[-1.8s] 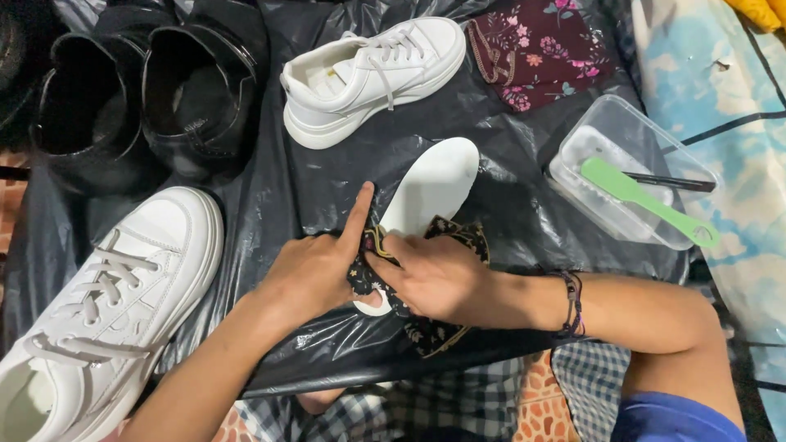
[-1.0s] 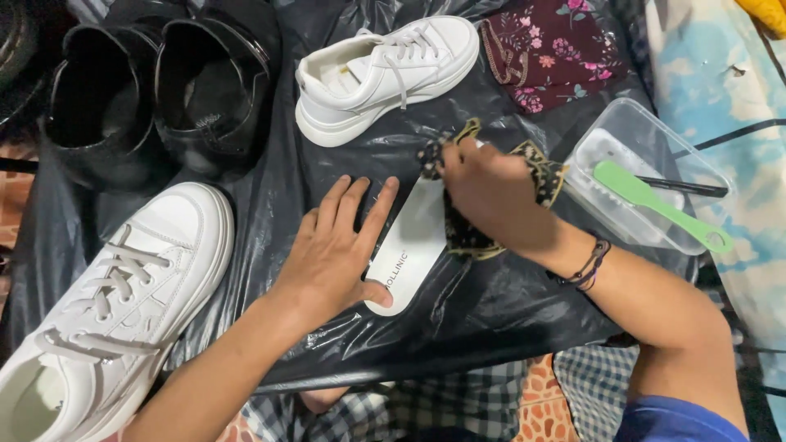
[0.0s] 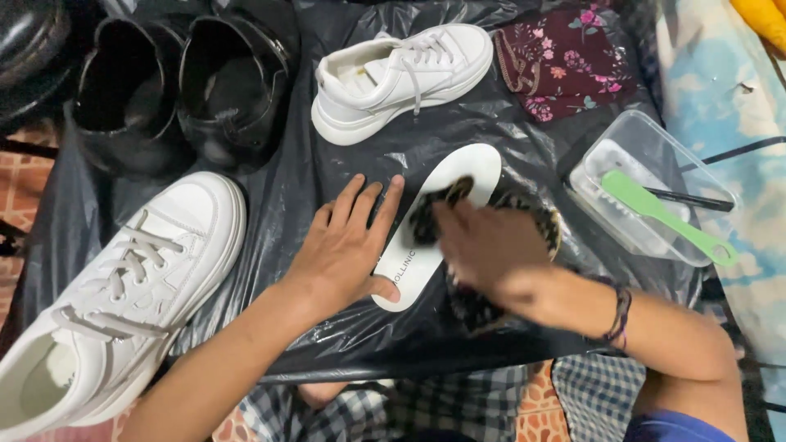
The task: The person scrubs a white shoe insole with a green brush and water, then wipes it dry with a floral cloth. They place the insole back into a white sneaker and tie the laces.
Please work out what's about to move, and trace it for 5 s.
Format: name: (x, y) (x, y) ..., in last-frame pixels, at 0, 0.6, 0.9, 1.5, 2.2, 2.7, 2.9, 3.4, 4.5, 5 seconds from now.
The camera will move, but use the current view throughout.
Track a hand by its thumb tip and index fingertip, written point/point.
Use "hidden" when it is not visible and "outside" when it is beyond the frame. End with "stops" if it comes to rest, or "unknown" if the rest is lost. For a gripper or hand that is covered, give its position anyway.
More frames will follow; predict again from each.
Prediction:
white shoe insole: (430, 227) (436, 219) (436, 219) (434, 215) (427, 186) (401, 138) (400, 139) (393, 133) (399, 135) (402, 131)
black floral cloth: (489, 252) (472, 285) (525, 210) (508, 194) (492, 146) (471, 196) (459, 237) (489, 171) (400, 281) (442, 196)
left hand: (393, 295)/(400, 178) (386, 285)/(399, 178) (395, 295)/(396, 179) (397, 290)/(385, 188) (395, 255)/(390, 225) (343, 191)/(346, 168) (340, 192)/(343, 168) (338, 185)/(340, 163) stops
right hand: (449, 233)/(443, 215) (415, 277)/(427, 275) (488, 165)/(492, 173) (467, 150)/(483, 150) (507, 117)/(508, 89) (435, 157)/(434, 135) (427, 217)/(405, 203) (444, 157)/(439, 125) (417, 269)/(386, 222) (474, 127)/(462, 111)

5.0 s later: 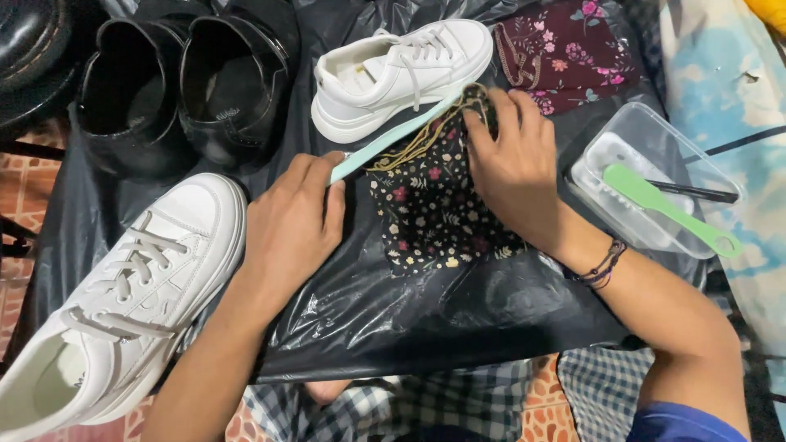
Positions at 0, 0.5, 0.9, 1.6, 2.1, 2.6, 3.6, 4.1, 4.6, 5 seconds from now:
white shoe insole: (399, 133) (395, 128) (403, 127) (414, 133) (425, 153) (422, 165) (438, 181) (473, 157) (475, 151) (472, 150)
black floral cloth: (440, 196) (431, 191) (429, 201) (427, 224) (430, 250) (417, 258) (418, 235) (401, 192) (408, 186) (406, 187)
left hand: (337, 183)/(339, 161) (346, 175)/(350, 158) (351, 176)/(355, 159) (357, 185)/(363, 170) (377, 242)/(378, 221) (374, 218)/(368, 212) (380, 245)/(380, 228) (371, 209)/(384, 156) (377, 234)/(372, 196) (355, 187)/(360, 175)
right hand: (470, 128)/(458, 113) (412, 208)/(418, 137) (402, 271)/(381, 191) (398, 321)/(360, 282) (453, 209)/(474, 178) (483, 311)/(441, 266) (488, 237)/(440, 235) (398, 229)/(388, 183) (385, 242)/(381, 187) (388, 225)/(374, 186)

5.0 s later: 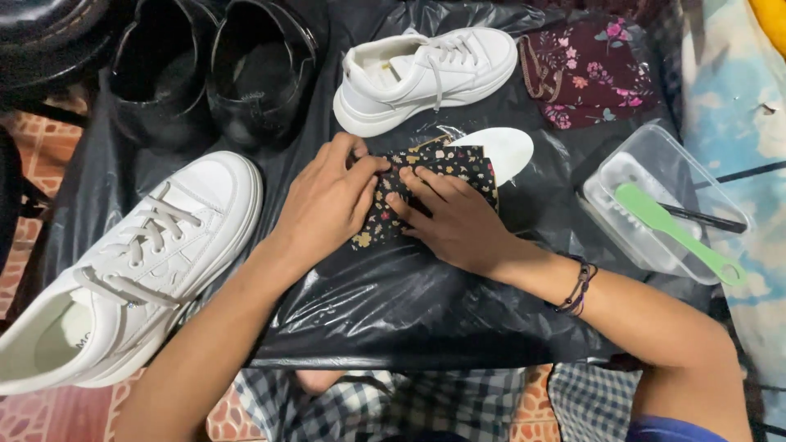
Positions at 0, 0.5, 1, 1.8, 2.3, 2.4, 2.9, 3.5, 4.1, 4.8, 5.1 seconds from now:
white shoe insole: (491, 155) (476, 147) (474, 138) (464, 140) (471, 138) (470, 138) (462, 141) (460, 143) (456, 158) (381, 282) (380, 276)
black floral cloth: (424, 187) (414, 191) (419, 190) (417, 190) (417, 186) (415, 182) (417, 184) (425, 197) (416, 222) (425, 215) (426, 204)
left hand: (374, 184)/(380, 173) (361, 243)/(347, 238) (381, 246)/(360, 234) (379, 235)/(368, 243) (374, 228)/(373, 229) (375, 226)/(374, 228) (385, 221)/(383, 224) (388, 251)/(390, 252) (380, 277)/(384, 274) (357, 327)/(362, 326) (343, 337)/(345, 347)
right hand: (403, 223)/(393, 184) (415, 235)/(395, 212) (410, 243)/(384, 226) (394, 265)/(389, 243) (406, 235)/(380, 228) (415, 226)/(378, 213) (425, 222)/(395, 220) (407, 226)/(398, 217) (417, 242)/(406, 234) (441, 215)/(422, 204) (447, 204)/(428, 196)

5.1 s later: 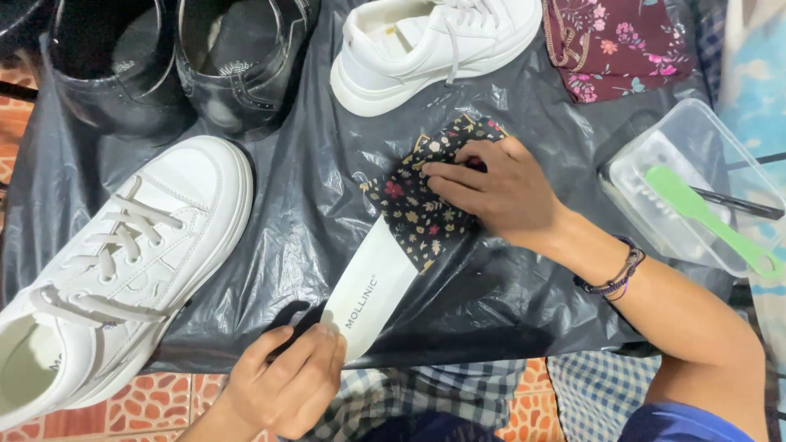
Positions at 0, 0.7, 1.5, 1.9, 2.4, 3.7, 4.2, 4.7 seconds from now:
white shoe insole: (378, 273) (325, 234) (326, 213) (377, 221) (403, 195) (402, 184) (425, 203) (445, 219)
black floral cloth: (432, 190) (485, 141) (497, 99) (479, 250) (485, 260) (635, 25) (592, 12) (632, 10)
left hand: (337, 341)/(339, 353) (272, 348)/(275, 356) (285, 311)/(280, 333) (353, 319)/(349, 324) (375, 293)/(383, 289) (377, 287)/(375, 284) unknown
right hand: (456, 191)/(435, 181) (513, 172)/(468, 133) (524, 125)/(517, 72) (513, 292)/(485, 249) (499, 273)/(480, 199) (669, 10)/(657, 5) (603, 25)/outside (547, 126)/(544, 109)

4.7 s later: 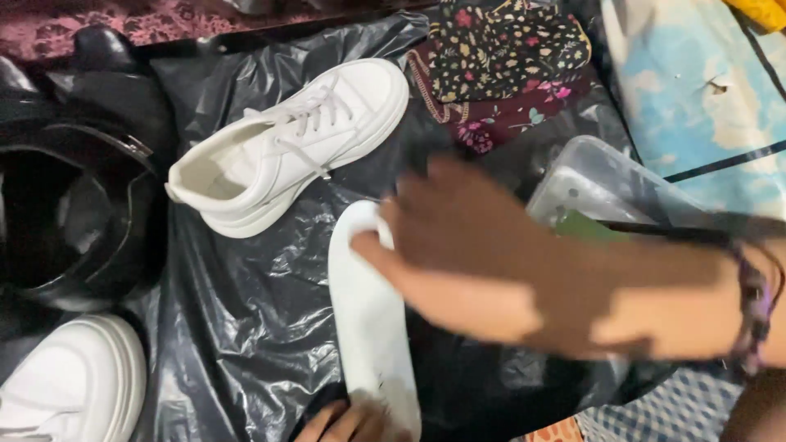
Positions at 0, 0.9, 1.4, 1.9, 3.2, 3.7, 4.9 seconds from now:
white shoe insole: (372, 319) (363, 353) (514, 390) (527, 380) outside outside (311, 381)
small white sneaker: (290, 145) (300, 180) (315, 305) (310, 304) (323, 285) (311, 269) (315, 278)
left hand: (408, 424)/(383, 413) (250, 284)/(250, 272) (308, 406)/(318, 359) (308, 329)/(307, 311) (327, 327)/(327, 314) (315, 315)/(313, 302) (319, 315)/(315, 300)
right hand: (405, 246)/(397, 231) outside/(398, 435) outside (672, 431)/(655, 433) (377, 424)/(338, 408) (361, 350)/(330, 335) (340, 420)/(341, 378)

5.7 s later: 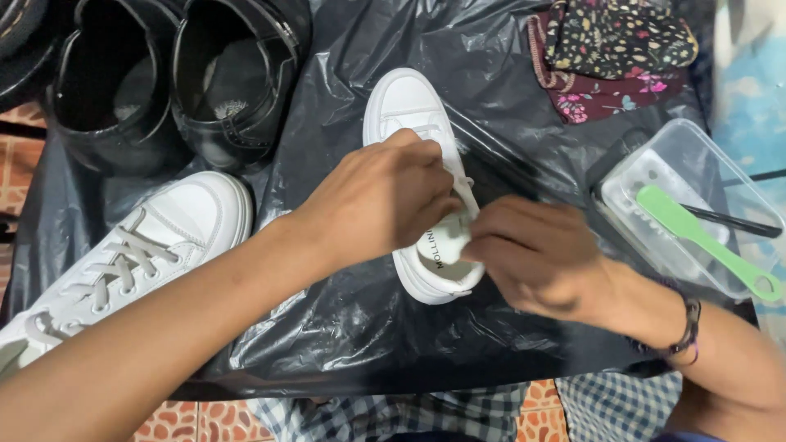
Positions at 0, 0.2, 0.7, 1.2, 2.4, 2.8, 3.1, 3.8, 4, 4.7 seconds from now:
small white sneaker: (421, 187) (425, 184) (417, 184) (418, 194) (419, 198) (424, 198) (422, 197) (427, 205) (430, 207) (432, 201)
left hand: (448, 205)/(433, 203) (443, 254)/(436, 218) (402, 229)/(396, 198) (357, 190)/(352, 224) (406, 229)/(393, 198) (392, 205)/(387, 224) (413, 228)/(390, 224) (435, 189)/(469, 156) (462, 210)/(484, 162) (458, 169)/(467, 155)
right hand: (492, 250)/(469, 250) (495, 214)/(479, 174) (462, 195)/(451, 182) (508, 188)/(505, 174) (468, 209)/(459, 203) (496, 174)/(494, 203) (488, 175)/(491, 199) (492, 205)/(457, 181) (490, 189)/(456, 177) (470, 175)/(461, 167)

